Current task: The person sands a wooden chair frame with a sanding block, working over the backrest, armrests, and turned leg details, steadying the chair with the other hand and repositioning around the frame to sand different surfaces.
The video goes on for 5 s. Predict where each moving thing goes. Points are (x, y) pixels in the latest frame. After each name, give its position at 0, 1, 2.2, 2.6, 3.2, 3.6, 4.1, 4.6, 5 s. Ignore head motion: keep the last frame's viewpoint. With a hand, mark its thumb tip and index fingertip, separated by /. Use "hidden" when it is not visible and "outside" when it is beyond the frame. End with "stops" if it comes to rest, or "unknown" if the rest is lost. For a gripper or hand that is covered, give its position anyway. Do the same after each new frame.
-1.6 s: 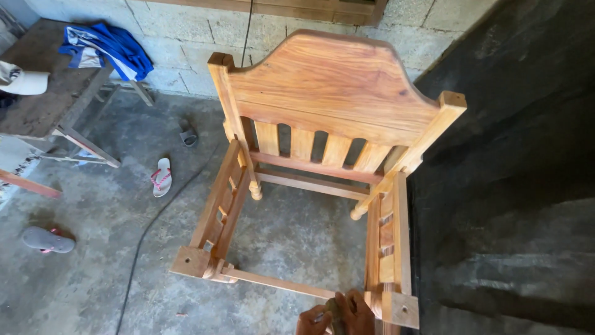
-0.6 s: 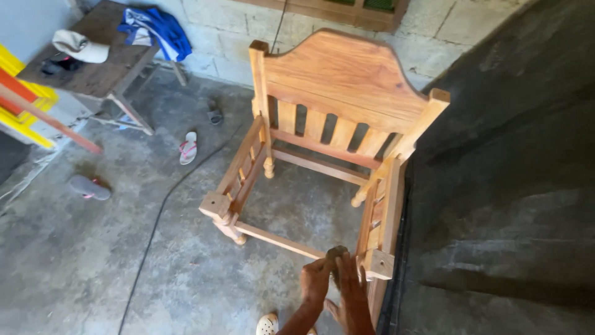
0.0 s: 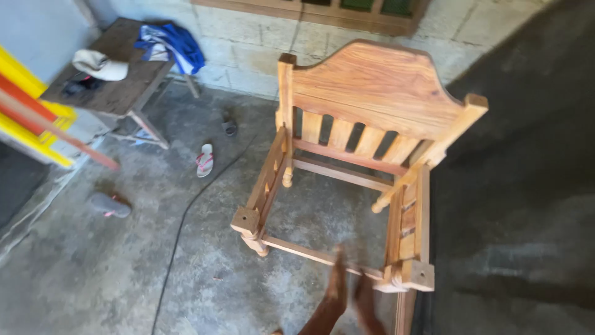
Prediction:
folded gray sandpaper: hidden hidden hidden hidden hidden (339, 267) (348, 268) (358, 270) (302, 252)
left hand: (316, 252)/(314, 248) (311, 232)/(314, 222) (274, 201)/(270, 190) (260, 213)/(252, 203) (262, 231)/(251, 218) (257, 226)/(253, 218) (255, 224)/(254, 217) stops
right hand: (381, 272)/(386, 259) (426, 266)/(438, 246) (338, 270)/(336, 264) (359, 276)/(360, 266) (340, 288)/(336, 281) (343, 277)/(338, 264) (272, 245)/(270, 242) (362, 276)/(357, 267) (307, 260)/(302, 250)

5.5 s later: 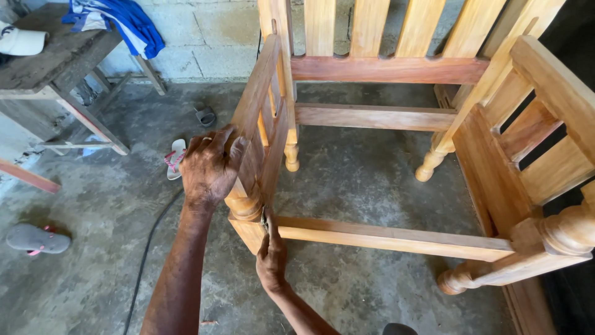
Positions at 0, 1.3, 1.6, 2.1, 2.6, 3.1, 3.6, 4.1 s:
folded gray sandpaper: (265, 221) (286, 203) (278, 204) (287, 198) (265, 210) (265, 207) (265, 204) (260, 215)
right hand: (268, 229)/(270, 208) (286, 199)/(285, 190) (275, 203)/(278, 194) (286, 203)/(290, 193) (267, 220)/(267, 195) (267, 212)/(269, 193) (265, 207)/(268, 188) (262, 225)/(264, 203)

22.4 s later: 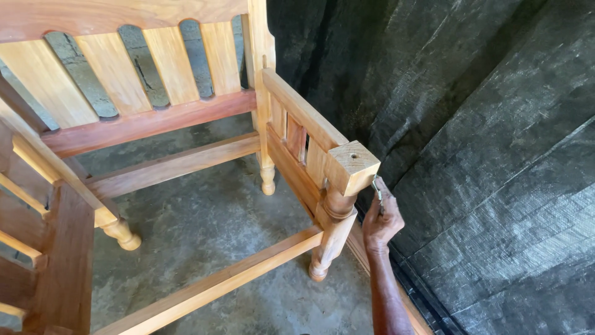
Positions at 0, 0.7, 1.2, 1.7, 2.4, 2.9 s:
folded gray sandpaper: (377, 193) (380, 177) (370, 183) (355, 195) (210, 308) outside
right hand: (379, 192)/(379, 180) (380, 178)/(383, 165) (372, 189)/(374, 174) (355, 203)/(351, 193) (210, 320)/(199, 294) (226, 252)/(230, 232)

